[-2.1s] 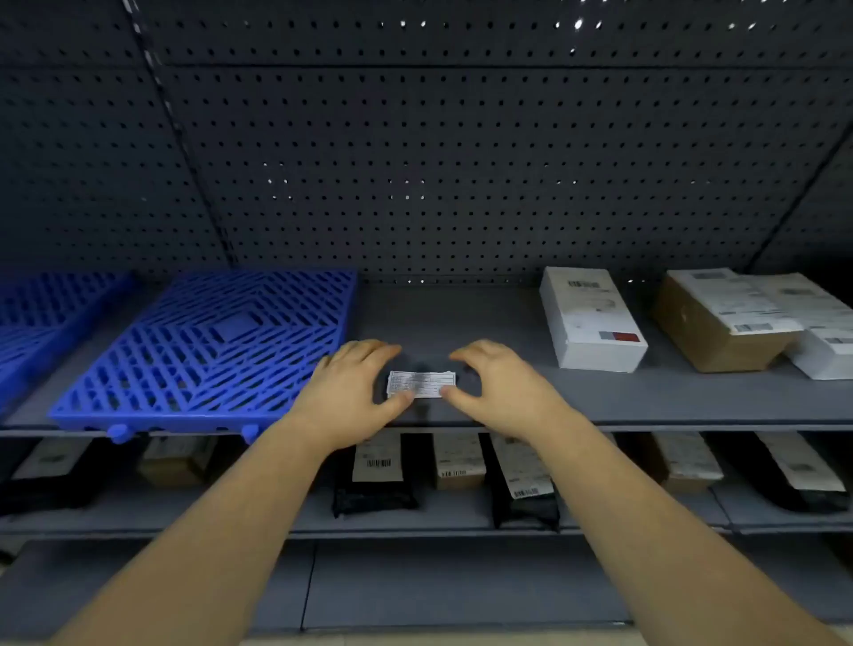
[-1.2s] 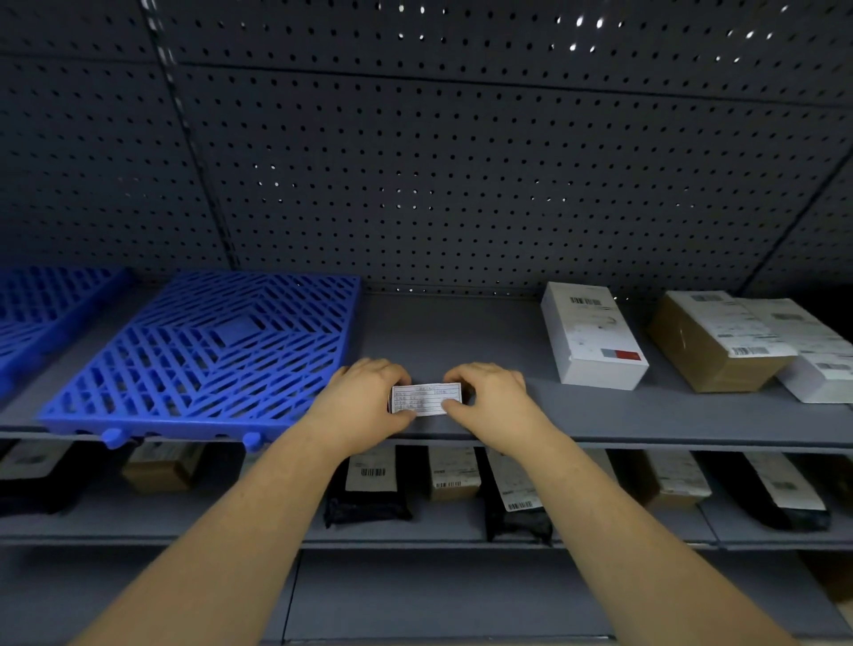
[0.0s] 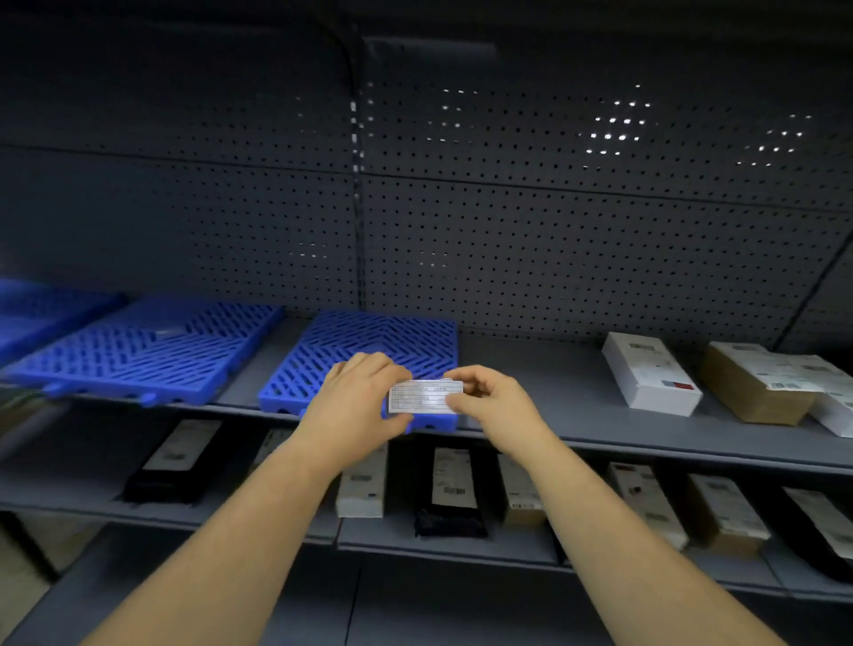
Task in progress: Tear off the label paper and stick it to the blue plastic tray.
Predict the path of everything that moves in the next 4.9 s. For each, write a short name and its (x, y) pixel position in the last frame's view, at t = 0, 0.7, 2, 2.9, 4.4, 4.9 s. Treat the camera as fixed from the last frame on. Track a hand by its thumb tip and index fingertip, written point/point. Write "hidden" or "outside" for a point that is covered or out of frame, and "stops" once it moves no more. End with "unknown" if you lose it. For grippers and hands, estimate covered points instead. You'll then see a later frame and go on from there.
white paper label: (426, 396) (290, 368) (360, 381) (373, 387) stops
white paper label: hidden hidden (294, 361) (232, 353) (91, 343) (108, 349)
left hand: (412, 411)/(411, 373) (276, 379)/(275, 346) (284, 374)/(286, 347) (216, 364)/(224, 342) (72, 353)/(83, 326) (51, 347)/(63, 321)
right hand: (446, 399)/(440, 379) (299, 382)/(303, 339) (367, 389)/(375, 366) (238, 369)/(251, 319) (98, 352)/(114, 323) (112, 357)/(127, 335)

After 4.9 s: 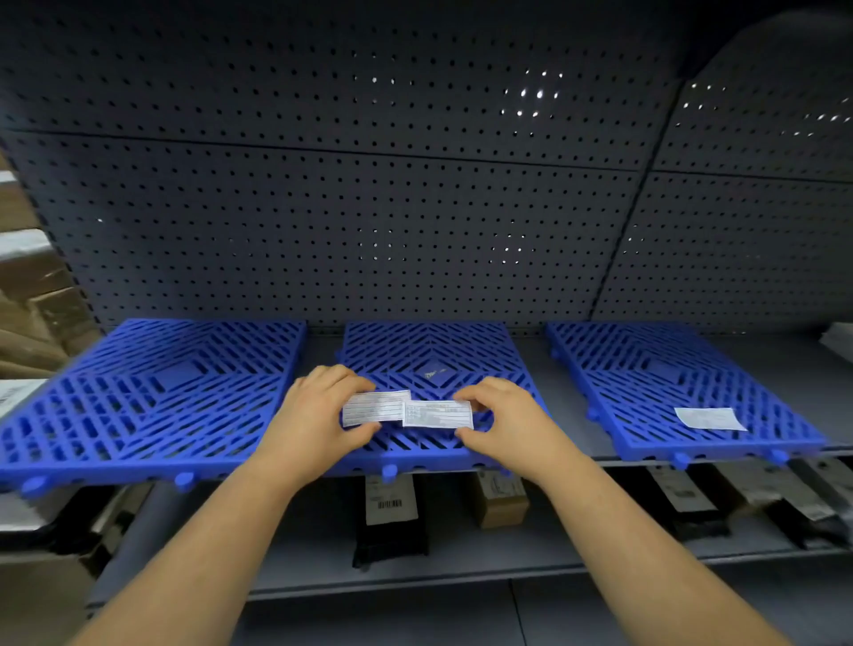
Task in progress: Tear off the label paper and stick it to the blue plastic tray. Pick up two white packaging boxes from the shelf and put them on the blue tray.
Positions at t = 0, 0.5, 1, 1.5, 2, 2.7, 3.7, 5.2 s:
white paper label: (437, 414) (445, 427) stops
white paper label: (375, 408) (358, 417) (252, 433) (48, 454) (96, 430) (109, 439) hidden hidden
left hand: (378, 423)/(373, 386) (357, 435)/(348, 396) (252, 454)/(248, 412) (41, 476)/(62, 430) (94, 451)/(102, 408) (64, 450)/(91, 417) outside outside
right hand: (457, 426)/(451, 394) (464, 436)/(461, 396) (280, 453)/(280, 384) (91, 472)/(109, 424) (135, 439)/(141, 417) (152, 447)/(175, 404) outside outside

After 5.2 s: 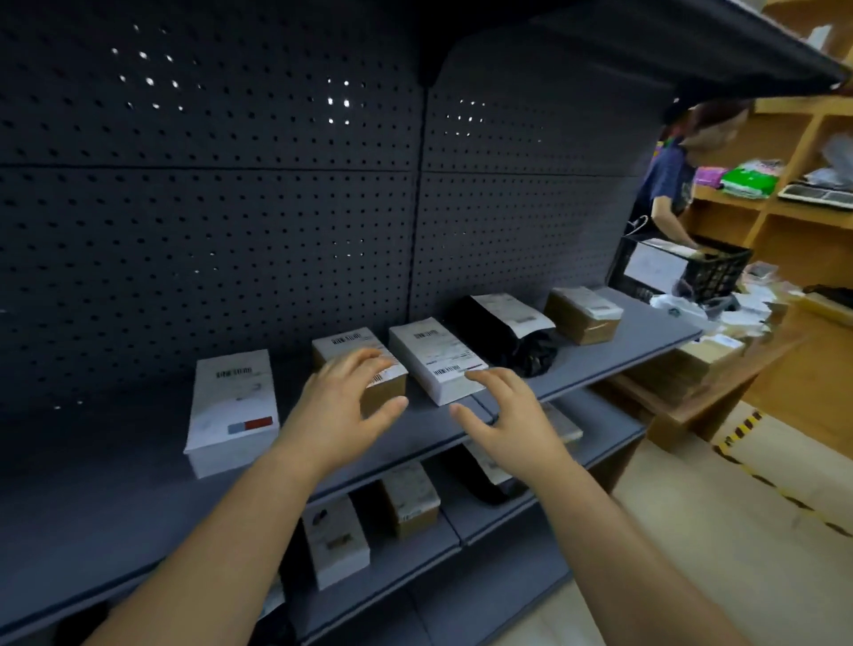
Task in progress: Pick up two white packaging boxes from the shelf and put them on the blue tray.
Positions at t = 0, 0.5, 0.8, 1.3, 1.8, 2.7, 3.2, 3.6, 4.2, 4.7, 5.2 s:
white box with red and grey patch: (233, 410) (233, 410) (233, 410) (233, 410) (237, 404) outside hidden hidden hidden outside outside
white box with barcode label: (437, 358) (437, 358) (439, 353) (441, 297) (370, 308) (291, 417) hidden hidden outside outside outside
left hand: (401, 396)/(390, 357) (413, 358)/(389, 336) (417, 361)/(387, 343) (369, 381)/(320, 360) (285, 424)/(166, 403) outside unknown
right hand: (451, 404)/(464, 372) (431, 374)/(471, 334) (431, 385)/(461, 344) (432, 359)/(466, 296) (349, 382)/(401, 305) (275, 570)/(349, 388) unknown

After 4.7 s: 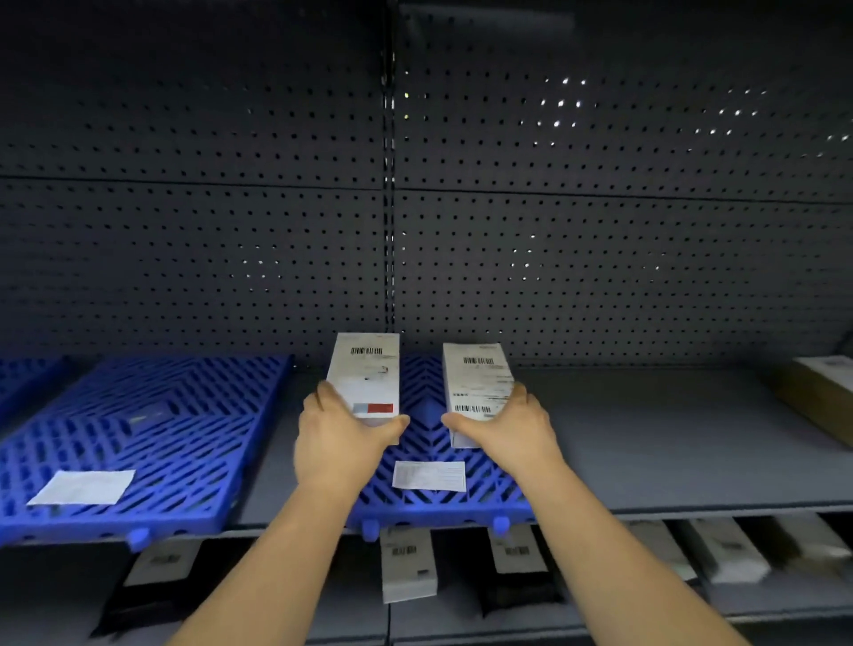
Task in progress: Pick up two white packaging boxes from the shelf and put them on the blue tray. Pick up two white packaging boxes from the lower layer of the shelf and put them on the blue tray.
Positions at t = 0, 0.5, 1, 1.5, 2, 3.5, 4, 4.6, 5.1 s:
white box with red and grey patch: (364, 380) (373, 376) (378, 367) (387, 386) stops
white box with barcode label: (477, 386) (478, 377) (480, 367) (484, 383) stops
white box with product picture: (722, 549) (722, 549) (722, 549) (722, 549) (722, 549) (722, 549) (727, 529) (674, 565) (554, 556)
left hand: (406, 418)/(334, 389) (414, 413)/(341, 383) (417, 398)/(342, 366) (468, 538)/(434, 450) outside (716, 571)/(683, 538) (726, 585)/(685, 557) (626, 637)/(580, 600) (471, 604)/(405, 580)
right hand: (440, 415)/(508, 385) (446, 415)/(513, 385) (448, 404)/(513, 373) (566, 513)/(582, 457) outside (740, 573)/(768, 544) (720, 569)/(752, 536) (682, 643)/(700, 566) (543, 624)/(582, 562)

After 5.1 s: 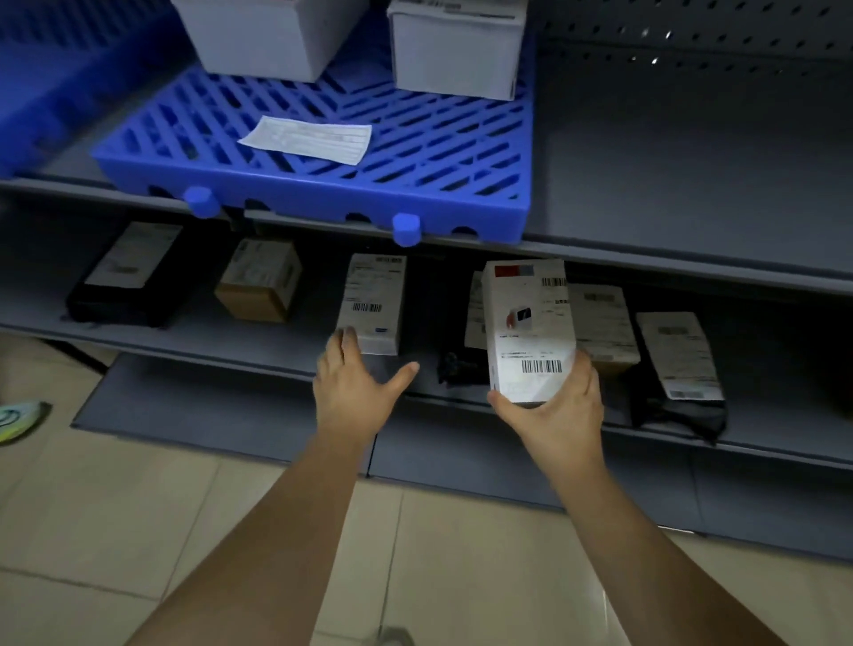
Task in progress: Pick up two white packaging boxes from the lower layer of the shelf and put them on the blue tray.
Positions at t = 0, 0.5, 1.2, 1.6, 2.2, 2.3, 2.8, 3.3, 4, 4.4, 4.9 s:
white box with product picture: (529, 332) (518, 328) (521, 412) (552, 614) hidden outside outside outside outside outside outside
white box with blue mark: (372, 302) (373, 298) (344, 391) (100, 611) outside outside outside outside outside outside outside
left hand: (412, 362)/(347, 328) (402, 343)/(334, 308) (365, 504)/(269, 414) outside unknown
right hand: (488, 395)/(568, 349) (475, 385)/(558, 341) (473, 525)/(582, 426) outside unknown

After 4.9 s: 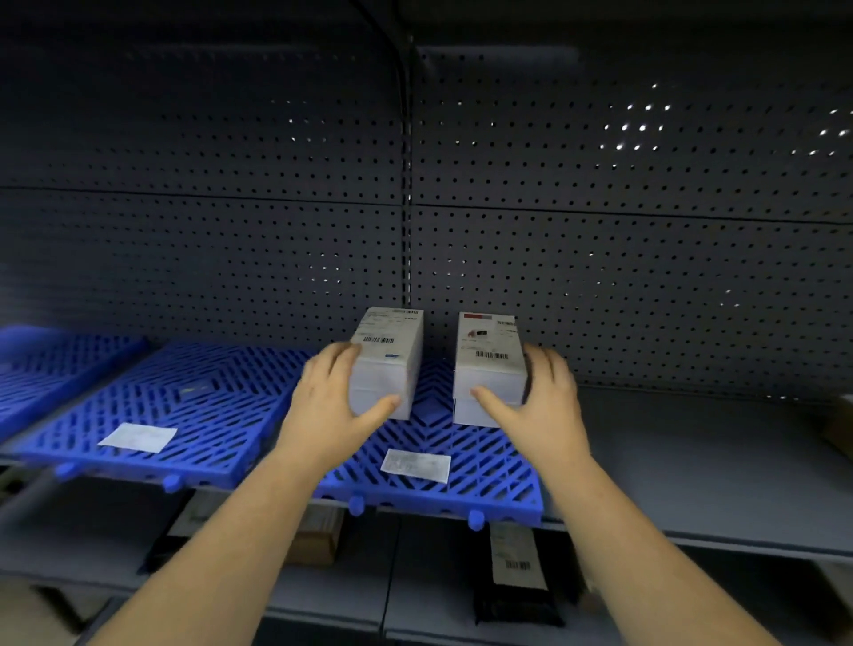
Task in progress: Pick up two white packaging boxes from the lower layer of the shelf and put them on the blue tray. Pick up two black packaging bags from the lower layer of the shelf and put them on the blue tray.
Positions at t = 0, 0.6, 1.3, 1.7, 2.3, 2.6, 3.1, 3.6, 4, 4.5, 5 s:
black bag with white label: outside outside outside outside outside outside outside outside (837, 618) (830, 624) outside
black bag with white label: (674, 592) (674, 592) (674, 592) (674, 592) (674, 592) (674, 592) (674, 592) (674, 592) (674, 592) (677, 589) outside
left hand: (396, 393)/(356, 342) outside/(551, 609) outside outside outside outside outside outside/(827, 630) (753, 643)/(663, 600) (726, 630)/(644, 592) outside
right hand: (477, 389)/(522, 347) outside outside outside outside outside outside outside outside outside outside

